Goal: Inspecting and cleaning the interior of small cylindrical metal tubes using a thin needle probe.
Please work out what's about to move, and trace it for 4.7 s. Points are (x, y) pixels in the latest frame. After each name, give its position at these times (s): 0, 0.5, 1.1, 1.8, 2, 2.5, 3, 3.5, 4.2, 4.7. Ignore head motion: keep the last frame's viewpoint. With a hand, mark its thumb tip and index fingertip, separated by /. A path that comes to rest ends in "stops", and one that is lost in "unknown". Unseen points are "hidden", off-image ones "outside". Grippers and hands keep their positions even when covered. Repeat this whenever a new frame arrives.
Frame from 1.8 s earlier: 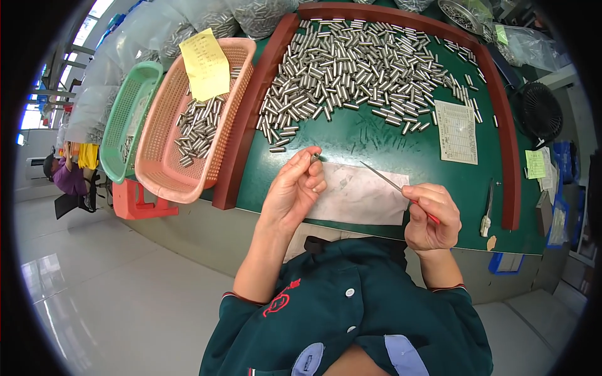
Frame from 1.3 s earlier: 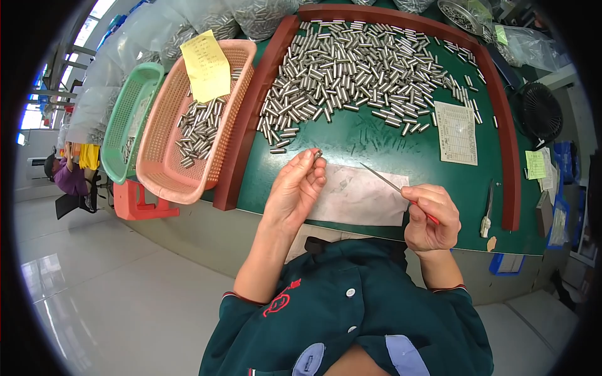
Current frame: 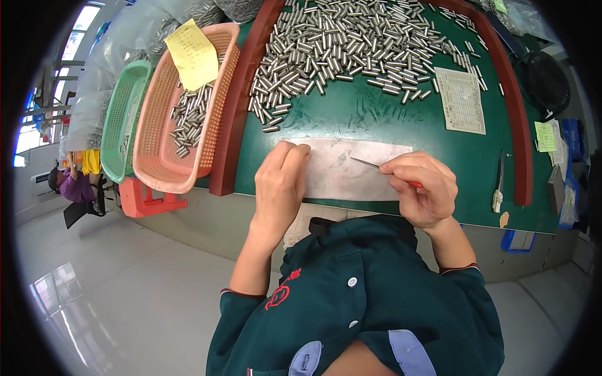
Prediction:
small metal tube: hidden (279, 181) (276, 209) (278, 202) (276, 213) (275, 215) (281, 215) (306, 147) (166, 135) hidden
left hand: (300, 157)/(302, 153) (269, 181)/(269, 177) (266, 208)/(276, 207) (267, 204)/(276, 202) (265, 212)/(273, 209) (265, 216)/(272, 210) (272, 217)/(276, 214) (294, 148)/(302, 141) (165, 142)/(148, 130) (299, 96)/(297, 92)
right hand: (379, 176)/(395, 171) (381, 173)/(396, 168) (401, 173)/(408, 165) unknown

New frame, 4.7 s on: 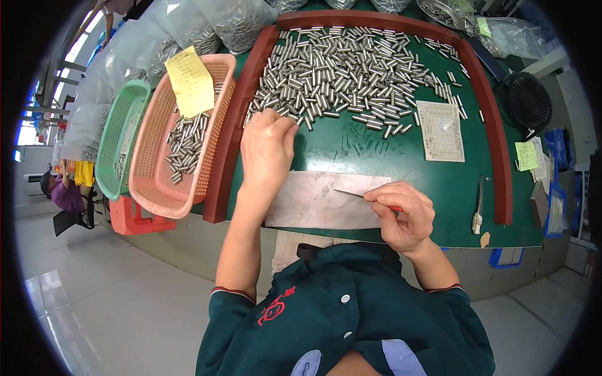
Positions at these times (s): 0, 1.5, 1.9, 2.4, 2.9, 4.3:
red-handled needle probe: (368, 197) (380, 190) (379, 190) (378, 202) (378, 206) (373, 206)
left hand: (290, 131)/(287, 126) (330, 173)/(334, 172) (331, 173)/(334, 172) (337, 181)/(335, 173) (329, 172)/(326, 168) (333, 169)/(337, 180)
right hand: (365, 202)/(377, 199) (396, 212)/(405, 205) (394, 207)/(401, 208) (371, 214)/(387, 207) (375, 245)/(387, 229) (364, 237)/(376, 222)

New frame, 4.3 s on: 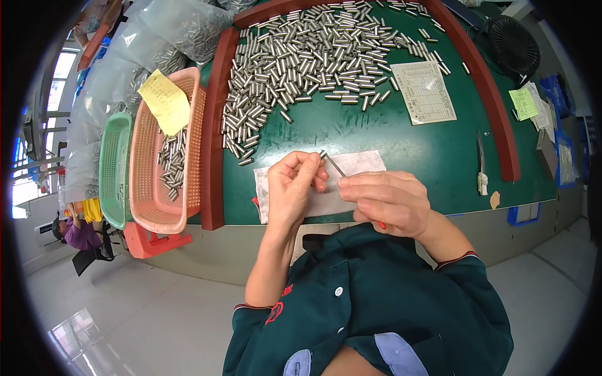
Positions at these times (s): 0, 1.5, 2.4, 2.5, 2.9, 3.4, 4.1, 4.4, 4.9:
red-handled needle probe: (353, 186) (357, 169) (385, 149) (378, 156) (371, 162) (354, 173) (356, 181) (370, 181) (364, 180)
small metal tube: (322, 156) (316, 156) (316, 158) (315, 158) (313, 161) (320, 159) (315, 156) (313, 156) (286, 144)
left hand: (313, 155)/(320, 164) (309, 159)/(311, 152) (310, 161)/(313, 156) (309, 159)/(311, 154) (313, 166)/(308, 155) (318, 167)/(314, 158) (313, 164)/(307, 155) (308, 162)/(303, 152) (283, 148)/(277, 143)
right hand: (351, 220)/(357, 203) (387, 189)/(387, 179) (416, 153)/(419, 148) (410, 159)/(414, 154) (397, 163)/(399, 156) (371, 186)/(370, 179) (366, 204)/(362, 194) (364, 217)/(384, 202) (353, 185)/(362, 177)

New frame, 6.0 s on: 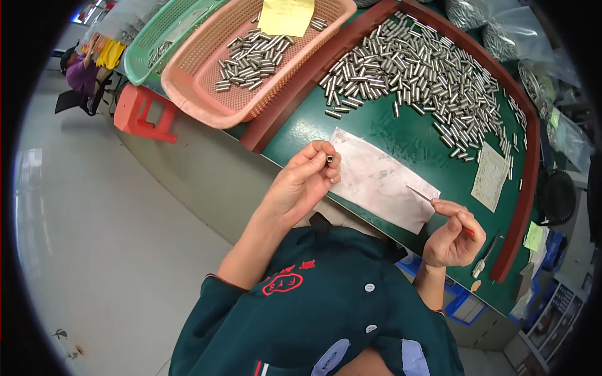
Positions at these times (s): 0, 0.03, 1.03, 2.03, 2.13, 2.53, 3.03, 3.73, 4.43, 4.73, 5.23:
red-handled needle probe: (438, 206) (439, 205) (441, 205) (444, 201) (451, 203) (438, 215) hidden hidden hidden hidden hidden
small metal tube: (329, 159) (331, 157) (329, 155) (395, 141) (400, 139) (386, 142) (395, 116) (357, 142) (337, 161) (337, 166) (346, 160)
pink plastic basket: hidden hidden hidden (486, 22) (486, 22) (486, 22) (486, 22) (465, 13) (459, 14) stops
batch of metal tubes: hidden hidden hidden (493, 44) (493, 44) (493, 44) (493, 44) (465, 44) stops
left hand: (321, 153)/(327, 152) (322, 152)/(328, 151) (315, 146)/(331, 153) (387, 141)/(389, 138) (389, 145)/(388, 139) (374, 137)/(378, 138) (381, 110)/(392, 115) (350, 142)/(354, 142) (340, 161)/(342, 156) (339, 167)/(342, 161) (348, 163)/(350, 158)
right hand: (451, 219)/(461, 213) (452, 219)/(461, 213) (454, 215)/(461, 211) (448, 203)/(457, 204) (449, 206)/(459, 208) (438, 211)/(447, 215) (516, 227)/(519, 222) (504, 62)/(512, 83) (493, 51)/(490, 53) (492, 51)/(487, 51) (496, 53)/(491, 54)

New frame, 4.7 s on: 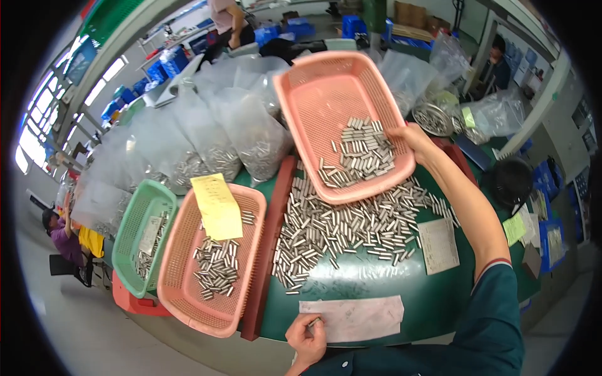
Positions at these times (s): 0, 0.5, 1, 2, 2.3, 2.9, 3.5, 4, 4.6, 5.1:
red-handled needle probe: hidden hidden hidden (449, 149) (451, 151) (452, 153) (458, 159) (466, 172) (486, 198) (438, 165)
small metal tube: (313, 321) (318, 314) (310, 319) (312, 321) (314, 320) (314, 320) (313, 319) (311, 322) (218, 326) (202, 287)
pink plastic basket: (343, 125) (344, 121) (345, 126) (359, 139) (360, 145) (360, 149) (366, 155) (375, 163) (396, 185) (331, 157)
batch of metal tubes: (360, 153) (364, 150) (364, 158) (379, 172) (377, 174) (378, 176) (383, 181) (392, 195) (408, 216) (349, 196)
right hand: (386, 132)/(384, 135) (391, 130)/(388, 132) (400, 139)/(395, 137) (421, 161)/(416, 154) (423, 163)/(416, 156) (423, 166)/(416, 159) (429, 173)/(423, 164) (436, 183)/(432, 178) (454, 208)/(451, 202) (408, 184)/(400, 178)

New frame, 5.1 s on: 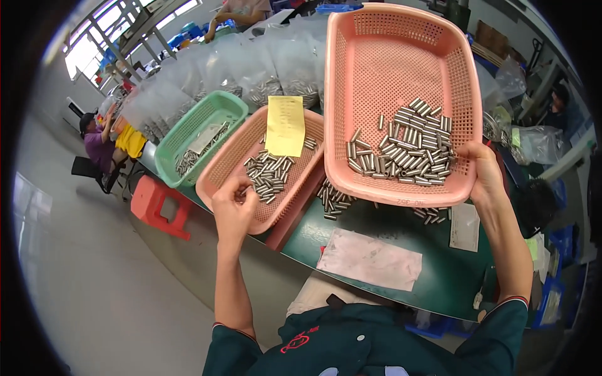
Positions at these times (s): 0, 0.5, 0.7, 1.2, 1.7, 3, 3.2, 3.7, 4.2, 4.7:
red-handled needle probe: (484, 138) (431, 86) (429, 86) (402, 72) (372, 59) hidden hidden hidden hidden (474, 258)
pink plastic basket: (402, 105) (333, 75) (329, 76) (331, 81) (278, 75) (233, 54) (284, 52) (210, 99) (184, 132) (194, 139)
batch of metal tubes: (406, 147) (352, 119) (348, 119) (352, 125) (310, 113) (266, 185) stops
left hand: (246, 191)/(247, 186) (243, 189)/(243, 186) (244, 188)/(243, 186) (250, 190)/(249, 190) (228, 152)/(247, 149) (247, 170)/(236, 156) (256, 165)/(239, 152) (191, 150)/(190, 141) (139, 164)/(150, 165) (141, 163)/(149, 170)
right hand: (457, 150)/(451, 144) (402, 105)/(400, 103) (397, 103)/(395, 101) (399, 107)/(396, 105) (342, 79)/(337, 77) (326, 58)/(306, 24) (353, 66)/(348, 52) (245, 120)/(253, 119) (406, 192)/(399, 166) (507, 228)/(490, 215)

